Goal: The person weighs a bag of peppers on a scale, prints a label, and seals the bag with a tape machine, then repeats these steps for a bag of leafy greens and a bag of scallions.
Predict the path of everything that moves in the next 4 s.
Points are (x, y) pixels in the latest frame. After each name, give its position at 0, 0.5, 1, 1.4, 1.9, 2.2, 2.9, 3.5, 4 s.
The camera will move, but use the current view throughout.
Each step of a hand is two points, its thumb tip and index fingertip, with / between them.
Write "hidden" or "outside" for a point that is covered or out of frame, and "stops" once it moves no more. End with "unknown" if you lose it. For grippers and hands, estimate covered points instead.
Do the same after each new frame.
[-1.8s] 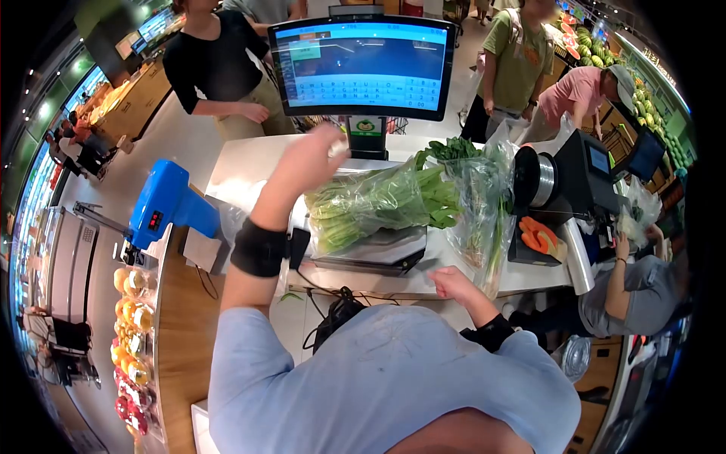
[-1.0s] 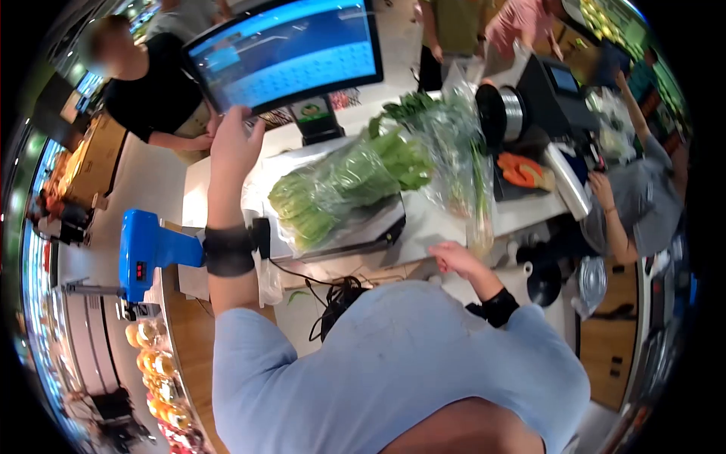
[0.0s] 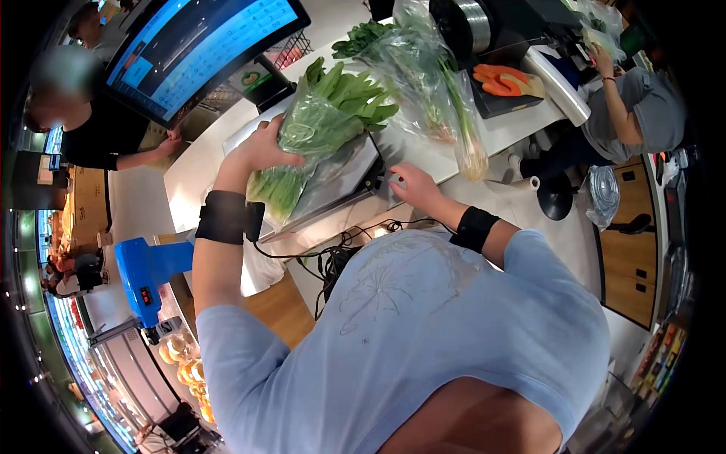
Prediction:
bag of light green lettuce: (312, 134) (305, 130) (273, 114) (285, 100) (261, 149) (234, 175) (159, 203) (161, 195) (131, 182)
white printed price label: hidden hidden hidden (315, 125) (295, 173) (266, 198) (153, 193) hidden hidden
left hand: (299, 161)/(281, 112) (295, 144)/(287, 110) (248, 139)/(278, 129) (270, 155)/(296, 114) (262, 209)/(265, 149) (232, 235)/(250, 180) (156, 215)/(168, 199) (156, 199)/(162, 201) (154, 180)/(136, 202)
right hand: (394, 180)/(394, 170) (384, 180)/(384, 175) (417, 157)/(419, 160) (329, 126)/(337, 102) (271, 179)/(282, 100) (253, 154)/(270, 110) (428, 97)/(445, 86) (413, 96)/(440, 79) (407, 55)/(434, 51)

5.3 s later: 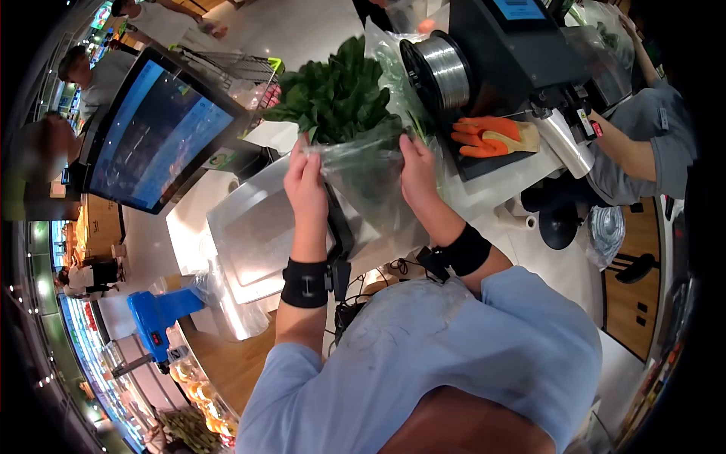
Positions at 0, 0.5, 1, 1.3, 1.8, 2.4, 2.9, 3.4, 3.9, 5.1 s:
bag of dark leafy greens: (352, 131) (364, 138) (243, 198) (267, 197) (261, 215) (262, 212) (262, 212) (262, 212) (268, 213) (142, 252)
left hand: (315, 152)/(321, 161) (287, 201)/(296, 169) (150, 257)/(161, 252) (218, 226)/(225, 223) (201, 265)/(203, 260) (147, 270)/(145, 260) (133, 203)/(123, 198) (221, 244)/(208, 227) (239, 223)/(239, 219) (84, 329)/(103, 336)
right hand: (404, 134)/(393, 137) (452, 168)/(443, 149) (264, 266)/(257, 243) (280, 241)/(287, 234) (369, 232)/(373, 238) (377, 230)/(385, 239) (382, 228)/(389, 238) (380, 223)/(387, 233) (352, 255)/(354, 248) (208, 297)/(209, 277)

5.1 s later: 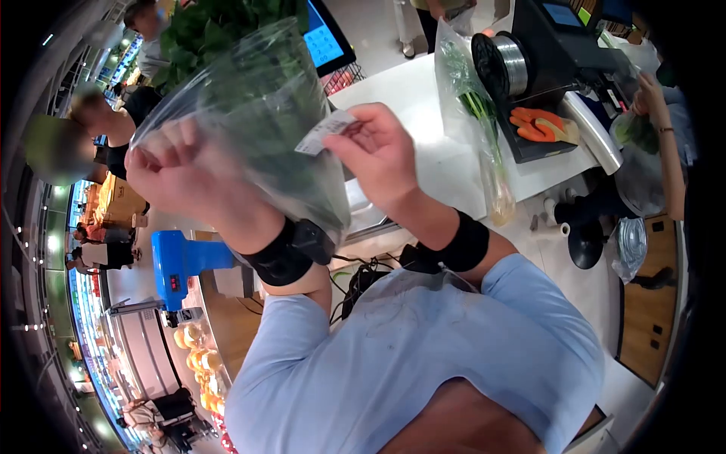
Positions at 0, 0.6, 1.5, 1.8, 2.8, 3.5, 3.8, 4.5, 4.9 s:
bag of dark leafy greens: (255, 96) (200, 157) (200, 205) (197, 206) (204, 199) (195, 165) stops
long bag of scallions: (476, 111) (476, 111) (476, 111) (476, 111) (473, 103) (481, 115) (483, 125) (331, 184) (327, 189)
white printed price label: (326, 132) (313, 177) (214, 215) (204, 197) hidden hidden hidden hidden hidden
left hand: (134, 142)/(156, 161) (115, 345)/(145, 352) (122, 218)/(129, 219) (140, 197)/(141, 194) (151, 184)/(149, 184) (448, 85)/(415, 75) (486, 118)/(483, 105) (305, 189)/(323, 207) (304, 193)/(317, 215)
right hand: (331, 143)/(342, 120) (307, 199)/(316, 119) (387, 177)/(378, 182) (484, 157)/(491, 151) (482, 147)/(489, 143) (499, 171)/(507, 151) (513, 187)/(519, 156) (361, 175)/(346, 166) (353, 205)/(333, 171)

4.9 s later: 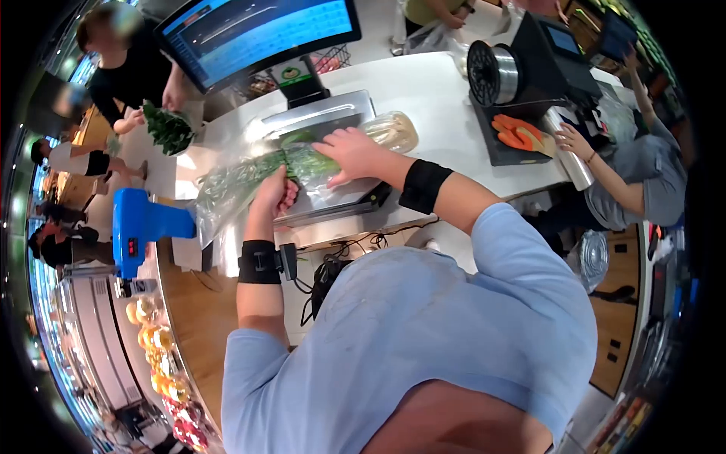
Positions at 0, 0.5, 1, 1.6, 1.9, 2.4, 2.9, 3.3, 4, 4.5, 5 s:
long bag of scallions: (306, 161) (298, 164) (298, 164) (298, 164) (298, 164) (298, 164) (298, 164) (297, 163) (320, 160) (384, 161) (407, 244)
left hand: (282, 162)/(293, 186) (304, 189)/(299, 216) (218, 92)/(215, 83) (198, 57)/(193, 61) (241, 55)/(222, 53) (235, 43)/(216, 43) (227, 131)/(215, 119) (263, 193)/(243, 147) (292, 187)/(291, 145) (371, 191)/(370, 169) (416, 262)/(418, 229)
right hand: (333, 179)/(318, 142) (417, 125)/(420, 123) (451, 175)/(455, 191) (456, 182)/(459, 197) (445, 172)/(450, 188) (448, 168)/(452, 184) (420, 154)/(426, 158) (340, 159)/(325, 128) (338, 165)/(324, 142) (404, 187)/(398, 166) (547, 170)/(549, 166)

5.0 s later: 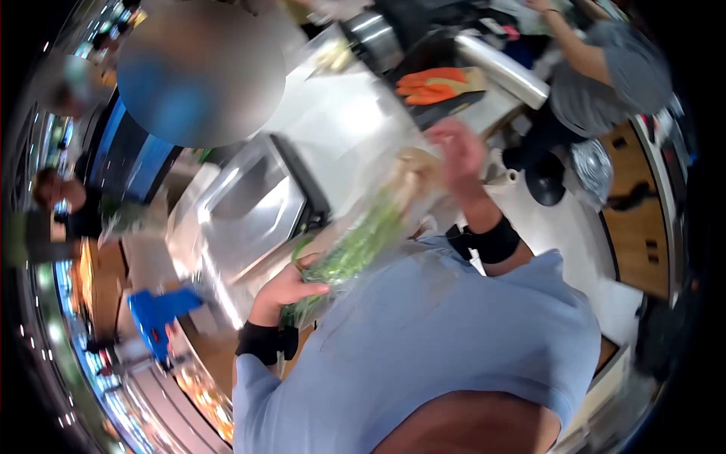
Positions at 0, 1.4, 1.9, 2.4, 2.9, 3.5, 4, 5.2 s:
long bag of scallions: (335, 263) (232, 283) (220, 278) (213, 276) (205, 271) (193, 303) (183, 279) (178, 262)
white printed price label: hidden (322, 204) (212, 300) (204, 281) (202, 284) (191, 307) (172, 272) (171, 253)
left hand: (328, 287)/(329, 252) (231, 299)/(224, 283) (197, 279)/(210, 271) (213, 290)/(203, 265) (214, 297)/(198, 264) (176, 306)/(185, 300) (159, 274)/(169, 266) (165, 249)/(172, 245)
right hand: (430, 135)/(429, 130) (323, 199)/(324, 200) (213, 297)/(208, 289) (207, 286)/(202, 275) (196, 286)/(183, 248) (174, 291)/(162, 248) (227, 222)/(222, 198) (320, 190)/(325, 172)

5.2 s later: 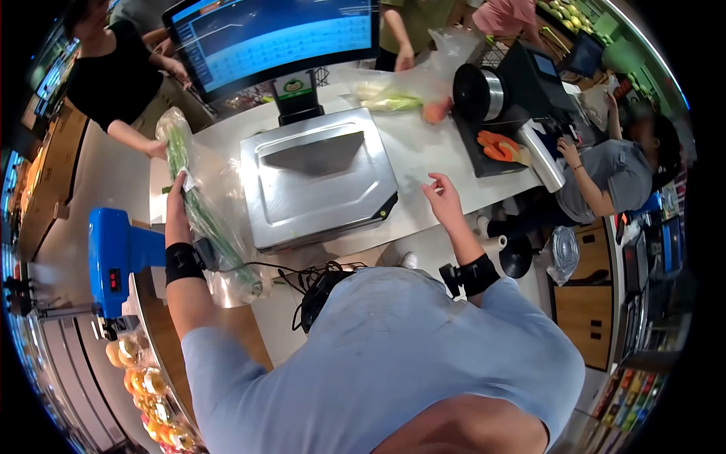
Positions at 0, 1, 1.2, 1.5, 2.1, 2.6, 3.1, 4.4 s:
long bag of scallions: (191, 195) (150, 147) (150, 147) hidden hidden hidden hidden hidden
bag of pale green stalks: (389, 98) (393, 95) (409, 94) (434, 110) (320, 170) (327, 170) stops
left hand: (184, 170)/(193, 170) (103, 175)/(99, 172) (149, 177)/(148, 170) (323, 179)/(309, 165) (311, 206)/(281, 181) (274, 159)/(255, 143) (233, 64)/(218, 56) (345, 161)/(305, 103)
right hand: (423, 184)/(429, 172) (407, 62)/(410, 68) (424, 38)/(425, 47) (446, 38)/(447, 43) (337, 112)/(342, 121) (426, 118)/(433, 121) (437, 186)/(439, 203) (429, 200)/(431, 206)

